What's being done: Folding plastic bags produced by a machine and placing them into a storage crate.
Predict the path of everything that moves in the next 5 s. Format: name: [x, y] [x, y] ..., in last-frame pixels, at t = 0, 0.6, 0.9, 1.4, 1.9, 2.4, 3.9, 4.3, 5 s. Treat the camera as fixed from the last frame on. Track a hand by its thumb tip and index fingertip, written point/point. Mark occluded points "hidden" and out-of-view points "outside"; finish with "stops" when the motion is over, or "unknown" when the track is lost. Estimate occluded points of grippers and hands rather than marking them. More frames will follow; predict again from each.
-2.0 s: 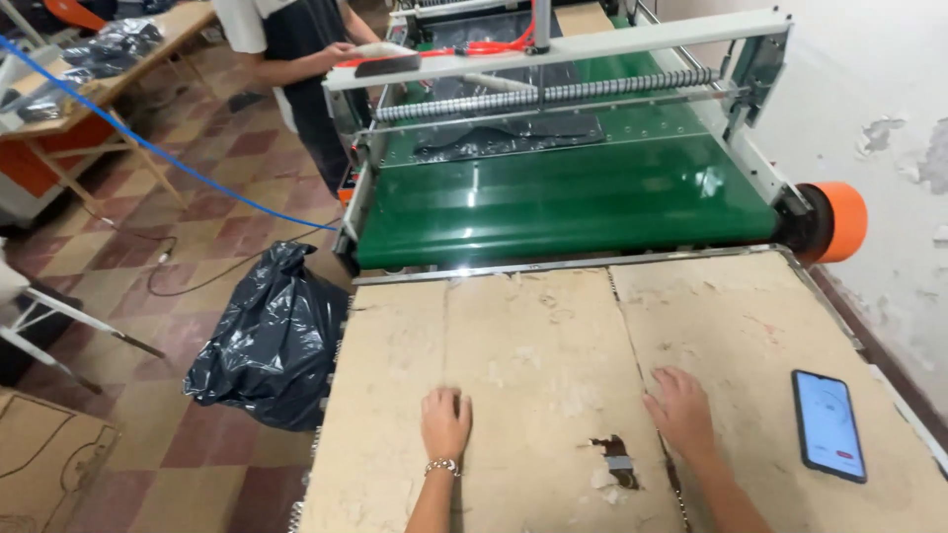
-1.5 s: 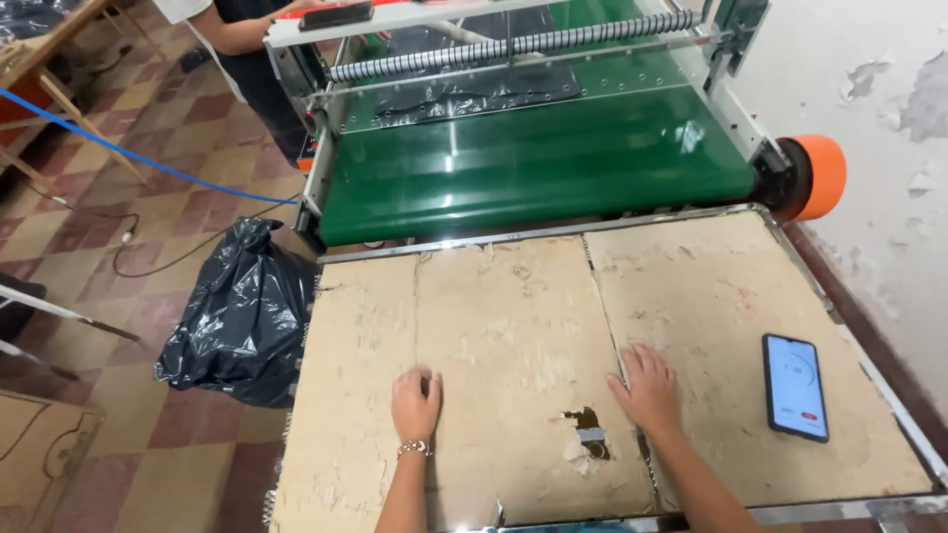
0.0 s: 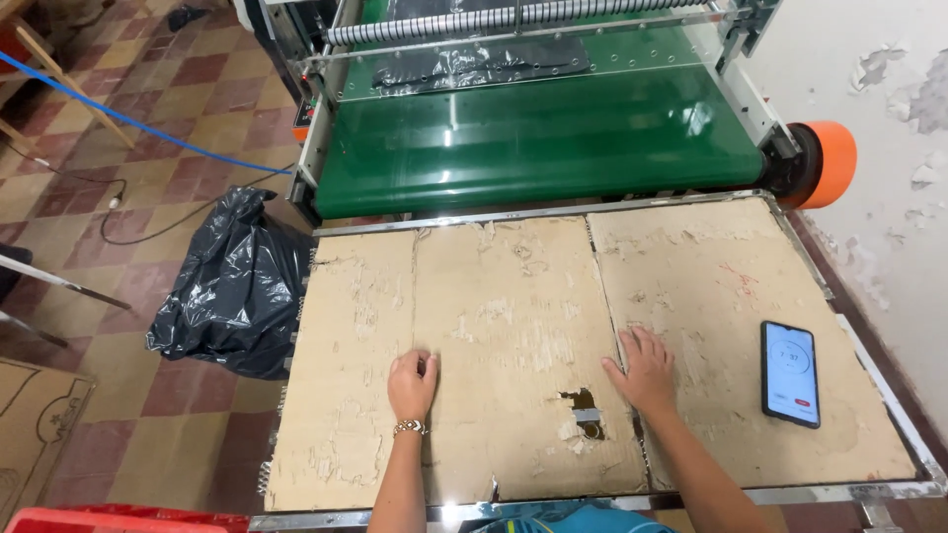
black plastic bag: [477, 56] [477, 56] [477, 56] [477, 56] [477, 56] [477, 56] [487, 198] [469, 252] [497, 326]
left hand: [434, 357]/[428, 362] [471, 300]/[470, 302] [488, 287]/[486, 297] [500, 298]/[493, 302] [500, 300]/[493, 306] [488, 281]/[485, 296] [432, 275]/[432, 270] [368, 416]/[378, 396] [216, 320]/[222, 344]
right hand: [604, 359]/[622, 332] [605, 359]/[622, 333] [605, 357]/[622, 330] [604, 357]/[620, 330] [605, 358]/[621, 330] [605, 360]/[621, 332] [617, 349]/[632, 323] [611, 326]/[642, 287] [717, 434]/[686, 417]

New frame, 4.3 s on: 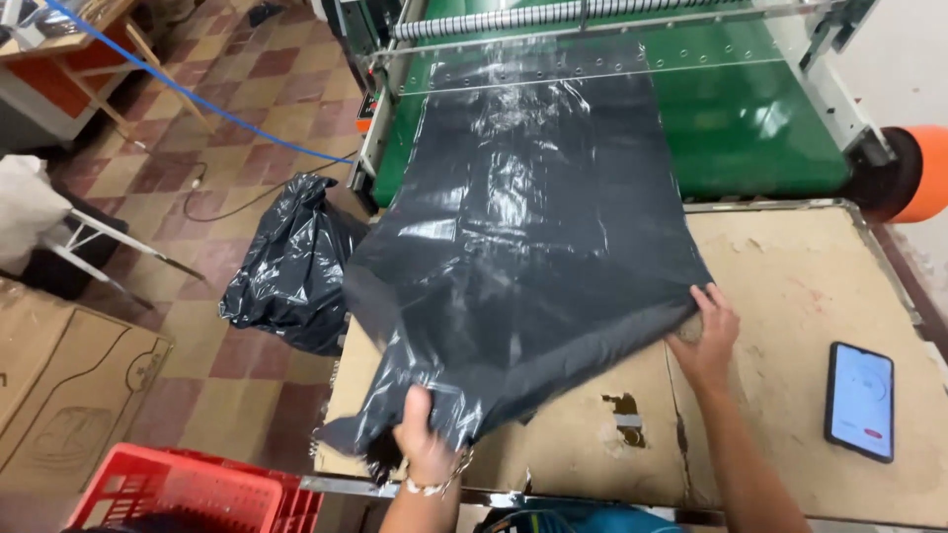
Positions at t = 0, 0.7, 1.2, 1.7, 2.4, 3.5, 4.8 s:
black plastic bag: [518, 244] [548, 318] [554, 257] [537, 259] [541, 294] [550, 284] [537, 299]
left hand: [415, 392]/[425, 375] [288, 291]/[292, 313] [390, 319]/[363, 321] [390, 362]/[373, 377] [372, 418]/[375, 435] [526, 300]/[516, 269] [376, 275]/[386, 258]
right hand: [662, 328]/[699, 291] [770, 450]/[736, 429] [711, 326]/[710, 330] [696, 358]/[702, 358] [728, 417]/[738, 420] [585, 282]/[601, 249] [685, 265]/[665, 271]

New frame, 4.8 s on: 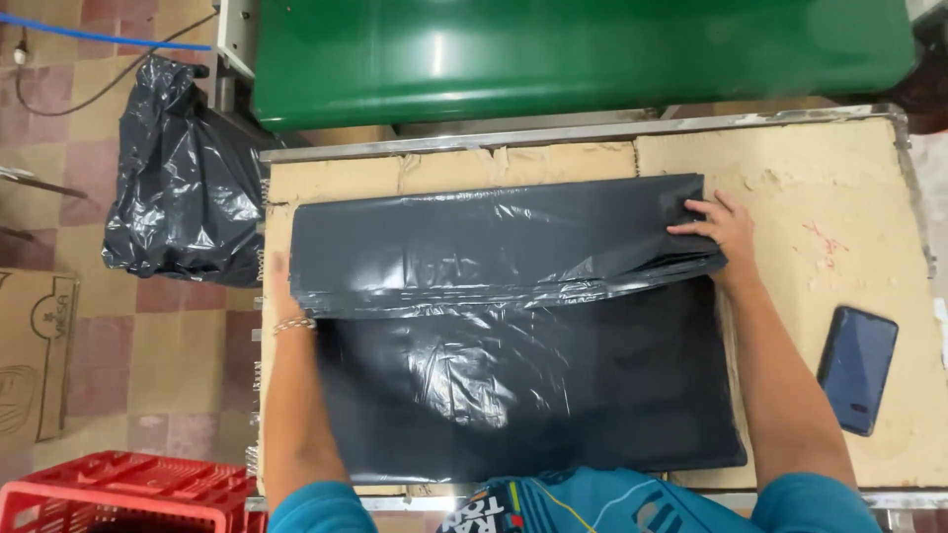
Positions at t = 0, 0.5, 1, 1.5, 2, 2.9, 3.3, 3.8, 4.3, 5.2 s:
black plastic bag: [511, 329] [507, 337] [511, 306] [521, 374] [518, 366] [512, 372] [504, 362] [501, 371] [503, 440] [592, 387]
left hand: [288, 252]/[297, 224] [388, 225]/[376, 194] [306, 200]/[300, 194] [312, 407]/[312, 414] [357, 454]/[349, 447] [475, 353]/[454, 318] [446, 347]/[409, 301] [380, 455]/[372, 413] [461, 512]/[454, 485] [499, 372]/[487, 377]
right hand: [698, 222]/[671, 230] [607, 210]/[614, 174] [696, 164]/[696, 156] [740, 380]/[739, 395] [710, 413]/[703, 409] [511, 358]/[528, 312] [557, 316]/[588, 274] [482, 429]/[496, 375] [462, 495]/[454, 466] [584, 459]/[579, 457]

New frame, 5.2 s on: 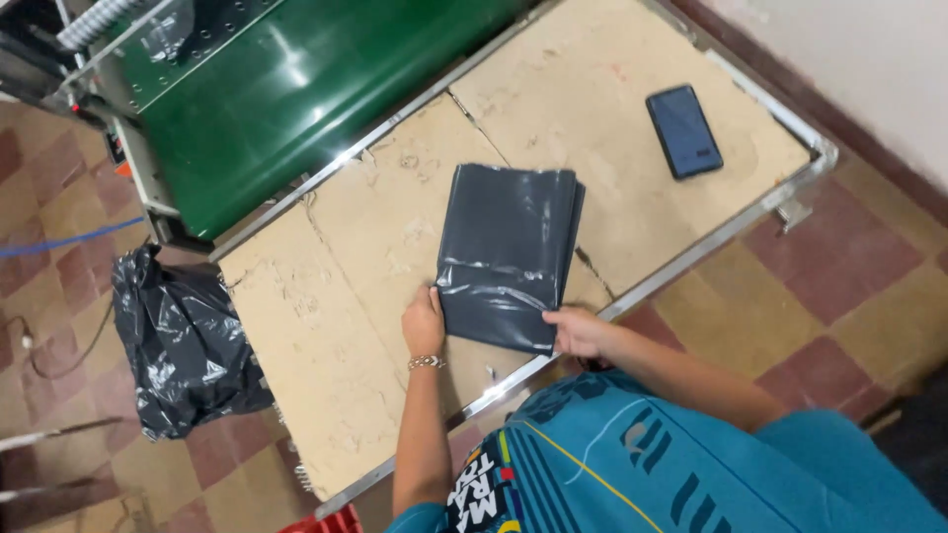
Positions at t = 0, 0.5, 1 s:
black plastic bag: [507, 258] [512, 254] [454, 294]
left hand: [433, 286]/[432, 299] [465, 210]/[446, 200] [397, 322]/[384, 316]
right hand: [535, 312]/[536, 317] [569, 242]/[569, 238] [502, 253]/[490, 246]

